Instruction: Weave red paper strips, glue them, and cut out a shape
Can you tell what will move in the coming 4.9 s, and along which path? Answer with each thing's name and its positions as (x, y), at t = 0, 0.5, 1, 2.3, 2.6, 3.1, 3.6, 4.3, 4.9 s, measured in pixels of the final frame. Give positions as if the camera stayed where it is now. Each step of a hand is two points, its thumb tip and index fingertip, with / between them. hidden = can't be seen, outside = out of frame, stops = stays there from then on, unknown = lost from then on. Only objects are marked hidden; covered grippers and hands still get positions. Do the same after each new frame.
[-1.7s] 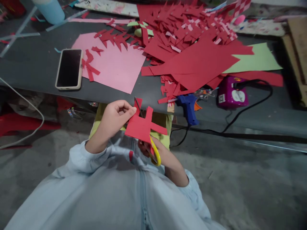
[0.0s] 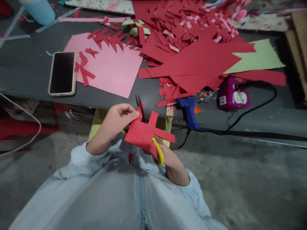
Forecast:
red woven paper piece: (141, 133) (141, 132) (128, 120) (133, 121) (134, 121) (134, 121) (133, 122) (135, 124) (135, 124)
scissors with yellow and red handles: (152, 139) (152, 137) (152, 134) stops
left hand: (140, 114)/(134, 119) (139, 112)/(133, 116) (126, 97)/(120, 103) (138, 113)/(130, 107) (138, 113)/(129, 107) (138, 112)/(130, 106) (137, 113)/(130, 106) (139, 116)/(132, 110) (139, 117)/(131, 110)
right hand: (145, 151)/(148, 155) (145, 147)/(145, 150) (149, 139)/(146, 145) (148, 141)/(145, 146) (148, 140)/(145, 145) (148, 139)/(147, 148) (145, 140)/(146, 152) (147, 137)/(144, 142) (148, 137)/(146, 146)

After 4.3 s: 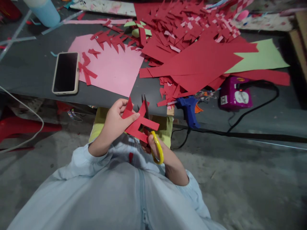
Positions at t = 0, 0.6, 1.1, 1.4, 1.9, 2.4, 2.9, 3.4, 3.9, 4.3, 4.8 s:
red woven paper piece: (135, 123) (135, 123) (135, 123) (135, 123) (135, 122) (145, 134) (143, 135) (135, 133) (136, 131) (137, 126) (136, 124)
scissors with yellow and red handles: (151, 132) (150, 132) (150, 131) (152, 131) (163, 125) (172, 116) (171, 118) (165, 123) (156, 134) (151, 141) (150, 141)
left hand: (139, 115)/(132, 108) (139, 115)/(132, 109) (140, 115)/(133, 109) (140, 116)/(133, 109) (141, 117)/(132, 114) (149, 147)/(145, 148) (137, 131)/(143, 113) (137, 115)/(132, 119) (138, 111)/(130, 115) (136, 108)/(130, 114) (134, 107)/(128, 113)
right hand: (147, 136)/(144, 141) (148, 135)/(146, 144) (147, 135)/(145, 148) (150, 133)/(146, 143) (162, 127)/(155, 135) (155, 127)/(153, 131) (151, 132)/(160, 130) (155, 132)/(157, 133) unknown

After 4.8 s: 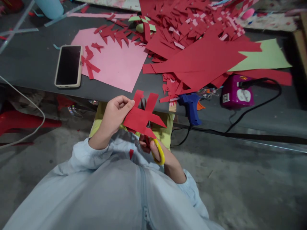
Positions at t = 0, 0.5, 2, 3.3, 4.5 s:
red woven paper piece: (138, 119) (139, 119) (143, 118) (143, 130) (141, 123)
scissors with yellow and red handles: (151, 136) (151, 136) (151, 134) (151, 146) (149, 139)
left hand: (137, 101)/(130, 108) (137, 103)/(131, 109) (144, 108)/(137, 110) (141, 118)/(135, 126) (140, 106)/(135, 111)
right hand: (149, 142)/(143, 144) (148, 142)/(142, 145) (145, 132)/(141, 138) (145, 145)/(143, 151) (141, 139)/(143, 147)

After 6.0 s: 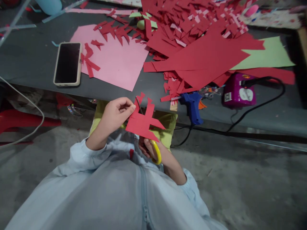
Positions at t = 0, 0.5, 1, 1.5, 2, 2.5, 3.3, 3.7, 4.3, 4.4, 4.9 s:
red woven paper piece: (140, 123) (142, 128) (141, 126) (129, 123) (132, 122) (142, 110) (140, 109) (134, 112) (121, 93) (123, 92) (132, 98)
scissors with yellow and red handles: (149, 139) (150, 140) (150, 139) (165, 124) (176, 107) (190, 110) (188, 111) (181, 107) (156, 127) (153, 130) (152, 126)
left hand: (136, 108)/(133, 112) (140, 112)/(136, 116) (139, 109)/(135, 113) (132, 103)/(130, 108) (136, 95)/(139, 106) (138, 116)/(139, 111) (137, 119)/(138, 119) (146, 119)/(137, 119) (136, 92)/(127, 96) (138, 91)/(129, 96) (145, 100)/(140, 100)
right hand: (143, 139)/(145, 149) (144, 136)/(143, 146) (143, 136)/(144, 146) (153, 131)/(157, 134) (151, 120)/(164, 118) (161, 113)/(175, 116) (160, 115)/(173, 117) (154, 115)/(167, 116) unknown

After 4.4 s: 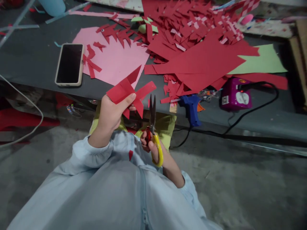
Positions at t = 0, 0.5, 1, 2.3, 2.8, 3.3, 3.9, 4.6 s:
red woven paper piece: (125, 93) (134, 99) (135, 101) (135, 107) stops
scissors with yellow and red handles: (153, 131) (153, 127) (154, 127) (153, 125) (151, 125) (150, 125) (152, 124) (153, 122)
left hand: (139, 93)/(130, 97) (146, 101)/(141, 101) (147, 102)/(141, 103) (143, 109)/(141, 112) (143, 109)/(142, 113) (142, 109)/(140, 113) stops
right hand: (147, 142)/(143, 140) (149, 134)/(142, 136) (149, 131)/(143, 135) (149, 129)/(143, 135) (146, 130)/(142, 136) (146, 130)/(142, 137) (146, 129)/(143, 136) (148, 127)/(143, 136)

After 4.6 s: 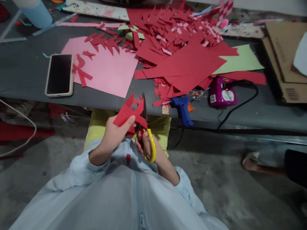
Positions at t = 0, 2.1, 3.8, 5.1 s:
red woven paper piece: (127, 114) (106, 82) (103, 83) (116, 73)
scissors with yellow and red handles: (146, 127) (94, 77) (14, 59) (14, 59)
left hand: (136, 116)/(134, 120) (91, 101)/(89, 105) (51, 71)/(54, 77) (132, 88)/(130, 92)
right hand: (143, 131)/(139, 141) (97, 90)/(103, 89) (106, 93)/(108, 103) (176, 110)/(184, 108)

